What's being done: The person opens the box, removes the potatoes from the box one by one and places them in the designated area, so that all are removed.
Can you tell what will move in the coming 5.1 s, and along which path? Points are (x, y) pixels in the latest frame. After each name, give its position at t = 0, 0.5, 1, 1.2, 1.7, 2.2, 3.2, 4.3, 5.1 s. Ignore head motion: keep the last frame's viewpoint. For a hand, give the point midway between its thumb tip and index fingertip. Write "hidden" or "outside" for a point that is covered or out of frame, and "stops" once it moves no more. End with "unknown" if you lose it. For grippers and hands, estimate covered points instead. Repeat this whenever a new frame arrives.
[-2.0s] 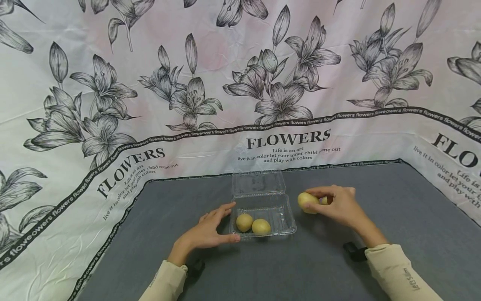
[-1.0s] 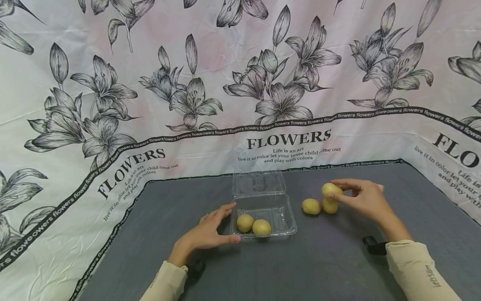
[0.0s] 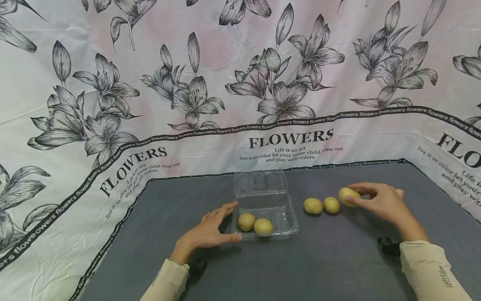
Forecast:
large oblong yellow potato: (350, 197) (351, 205) stops
right hand: (349, 192) (349, 198) (347, 201) (347, 201) (347, 201) (347, 200) (337, 192) (313, 201) (304, 205)

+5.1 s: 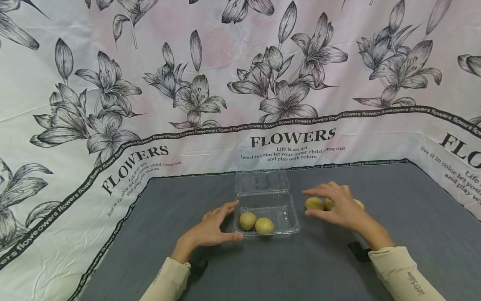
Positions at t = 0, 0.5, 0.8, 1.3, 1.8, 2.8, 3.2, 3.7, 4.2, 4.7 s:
right hand: (306, 204) (288, 209) (281, 211) (274, 216) (269, 219) (265, 219) (263, 218) stops

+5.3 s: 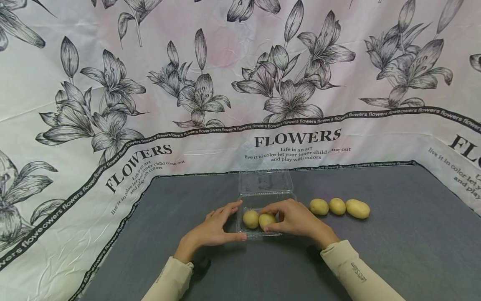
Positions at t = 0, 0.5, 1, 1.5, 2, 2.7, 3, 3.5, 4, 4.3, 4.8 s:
pale yellow potato: (268, 222) (268, 221) (268, 220) (269, 219) (271, 218) (276, 217) (277, 216) (281, 215) (286, 215) (290, 212) (303, 212)
right hand: (265, 221) (265, 220) (266, 219) (267, 218) (269, 217) (273, 216) (276, 216) (280, 215) (284, 214) (290, 212) (302, 211)

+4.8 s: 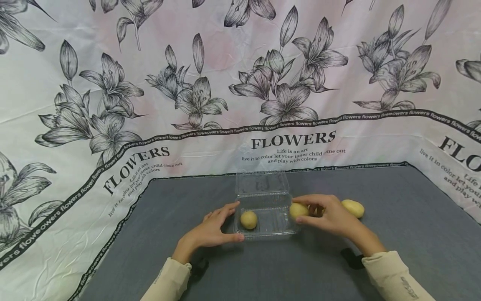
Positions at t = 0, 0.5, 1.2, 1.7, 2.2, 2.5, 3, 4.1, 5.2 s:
pale yellow potato: (299, 212) (307, 212) (326, 217) (331, 220) stops
right hand: (298, 210) (306, 211) (324, 215) (328, 219) (328, 218) (327, 218) (327, 215) (322, 203) (284, 207)

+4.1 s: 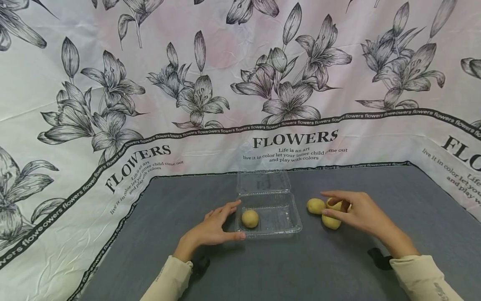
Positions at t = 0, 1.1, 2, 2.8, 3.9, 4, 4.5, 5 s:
right hand: (324, 203) (286, 206) (274, 211) (265, 214) (255, 213) (255, 213) (254, 213) (251, 215)

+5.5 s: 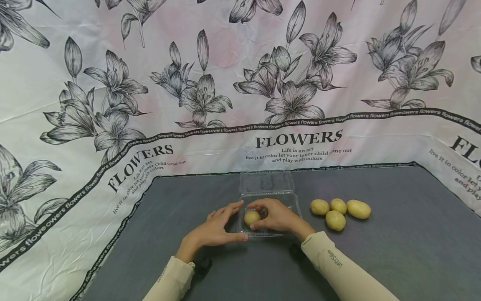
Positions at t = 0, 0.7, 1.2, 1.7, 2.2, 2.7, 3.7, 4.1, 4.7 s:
round brownish-yellow potato: (253, 219) (252, 219) (253, 219) (253, 219) (252, 219) (252, 217) (254, 212) (258, 210) (263, 209)
right hand: (252, 216) (251, 217) (251, 219) (251, 219) (251, 218) (250, 217) (253, 211) (258, 210) (262, 209)

